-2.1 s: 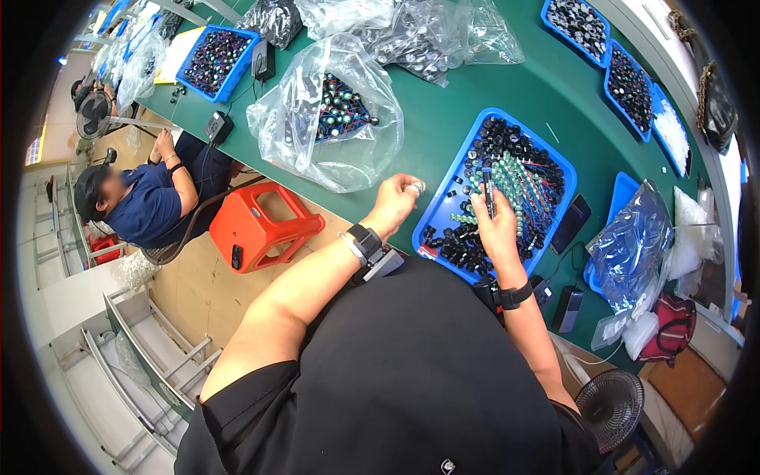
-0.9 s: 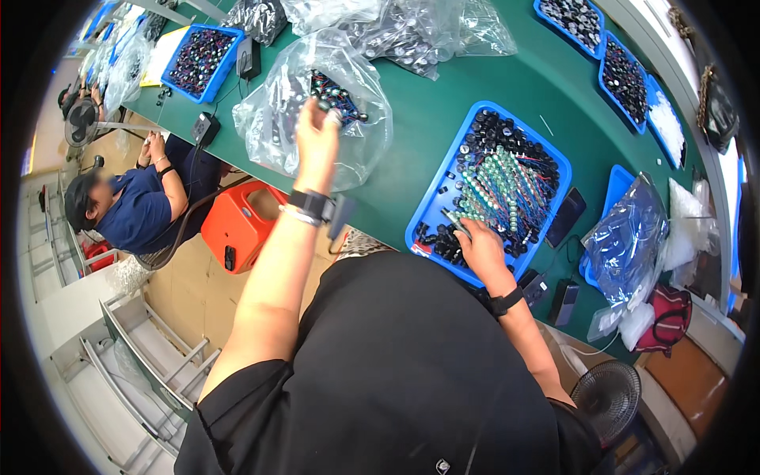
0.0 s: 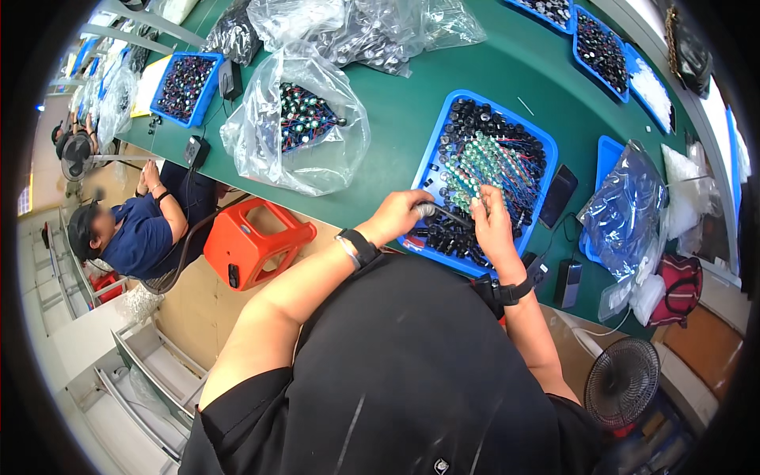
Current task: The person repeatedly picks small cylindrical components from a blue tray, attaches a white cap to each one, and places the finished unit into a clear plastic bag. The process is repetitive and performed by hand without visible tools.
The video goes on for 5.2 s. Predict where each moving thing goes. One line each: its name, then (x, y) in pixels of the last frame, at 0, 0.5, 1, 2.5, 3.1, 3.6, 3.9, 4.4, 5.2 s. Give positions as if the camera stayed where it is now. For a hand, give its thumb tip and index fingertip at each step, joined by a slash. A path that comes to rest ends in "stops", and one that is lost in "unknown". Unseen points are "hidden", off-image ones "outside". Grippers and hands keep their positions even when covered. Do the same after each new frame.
strip of green wired circuit boards: (477, 195) (454, 203) (453, 201) (462, 205) (456, 196) (457, 201) (449, 207) (451, 209) (465, 203)
small black cylindrical cap: (427, 203) (442, 199) (445, 198) hidden hidden hidden hidden hidden hidden
small black cylindrical cap: hidden hidden hidden hidden (443, 192) (446, 198) (445, 205) (443, 206) (354, 151)
left hand: (429, 212)/(432, 202) (440, 211)/(447, 193) (445, 206)/(449, 192) (425, 191)/(428, 180) (438, 200)/(445, 185) (432, 206)/(448, 190) (433, 214)/(451, 197) (439, 213)/(445, 201) (355, 150)/(354, 146)
right hand: (473, 200)/(478, 197) (461, 206)/(457, 209) (455, 207)/(451, 209) (467, 210)/(462, 209) (467, 203)/(459, 197) (465, 204)/(461, 201) (457, 209)/(456, 208) (451, 211)/(450, 212) (466, 208)/(463, 203)

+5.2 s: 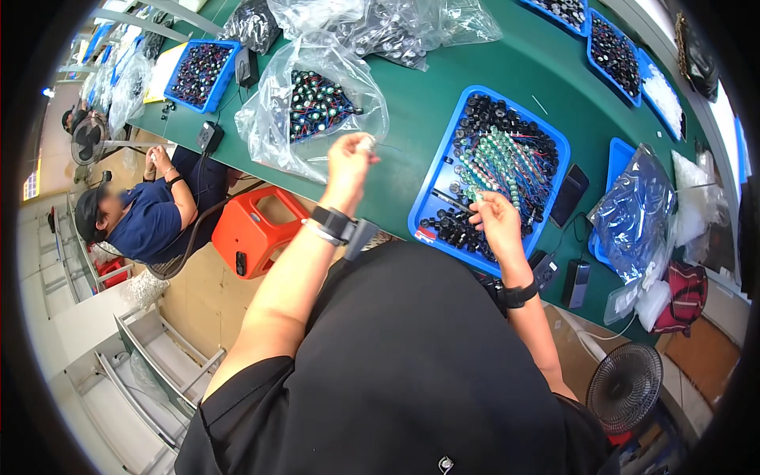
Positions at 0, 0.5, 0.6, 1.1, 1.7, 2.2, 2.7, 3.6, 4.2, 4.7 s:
strip of green wired circuit boards: (477, 197) (486, 203) (488, 204) (485, 208) (473, 196) (468, 199) (463, 203) (476, 206) (476, 205) (478, 185)
small black cylindrical cap: (369, 140) (281, 105) hidden hidden hidden hidden hidden hidden hidden hidden
small black cylindrical cap: hidden hidden hidden hidden (463, 194) (464, 199) (458, 200) (298, 102) hidden hidden
left hand: (370, 139)/(370, 135) (295, 109)/(281, 100) (316, 104)/(299, 85) (447, 196)/(455, 183) (455, 203)/(465, 188) (457, 209)/(467, 193) (456, 203)/(457, 195) (307, 111)/(300, 105) (447, 170)/(453, 159) (455, 186)/(468, 173)
right hand: (479, 201)/(476, 196) (486, 207)/(484, 201) (488, 207)/(486, 201) (487, 214)/(483, 205) (479, 205)/(474, 199) (472, 206)/(473, 203) (463, 210)/(460, 207) (479, 210)/(475, 205) (480, 210)/(476, 204) (485, 191)/(479, 183)

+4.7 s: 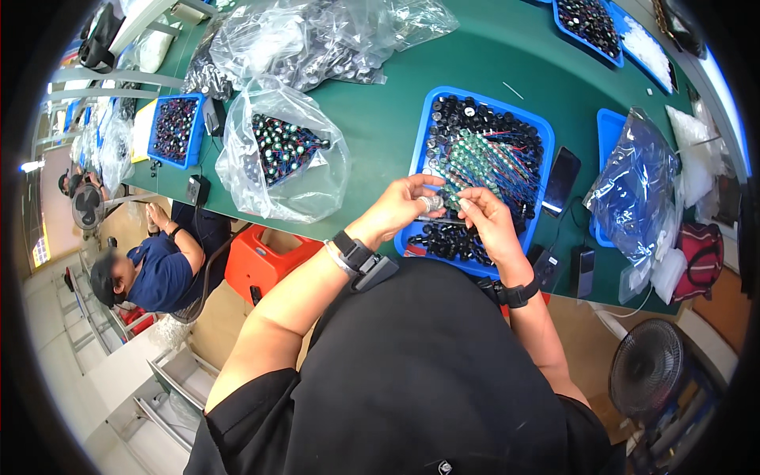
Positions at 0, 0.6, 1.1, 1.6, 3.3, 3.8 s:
strip of green wired circuit boards: (455, 198) (451, 204) (449, 208) (439, 215) (453, 212) (452, 215)
small black cylindrical cap: (442, 194) (446, 206) (442, 208) (418, 181) hidden hidden
left hand: (431, 203)/(444, 186) (439, 220)/(447, 196) (439, 215)/(442, 198) (411, 185)/(408, 176) (441, 223)/(448, 200) (442, 220)/(445, 202)
right hand: (463, 203)/(457, 195) (455, 205)/(455, 204) (451, 210)/(451, 208) (441, 217)/(437, 213) (458, 214)/(455, 208) (454, 217)/(453, 215)

